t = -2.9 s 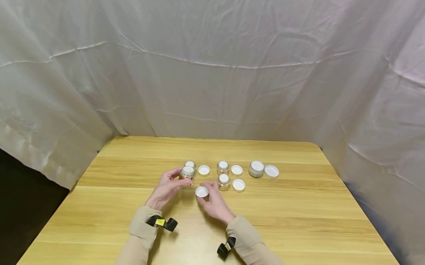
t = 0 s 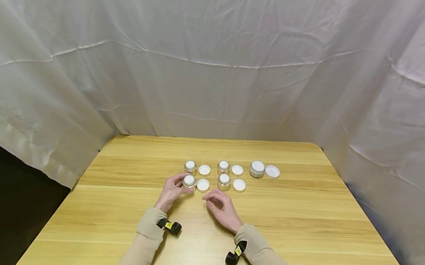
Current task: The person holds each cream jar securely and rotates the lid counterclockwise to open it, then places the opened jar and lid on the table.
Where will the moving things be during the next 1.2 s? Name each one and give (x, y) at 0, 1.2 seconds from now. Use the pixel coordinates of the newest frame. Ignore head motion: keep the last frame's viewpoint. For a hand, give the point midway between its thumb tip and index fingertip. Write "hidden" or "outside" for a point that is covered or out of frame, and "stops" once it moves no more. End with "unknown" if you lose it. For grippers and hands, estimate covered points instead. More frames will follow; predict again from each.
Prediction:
right hand: (206, 201) (271, 177)

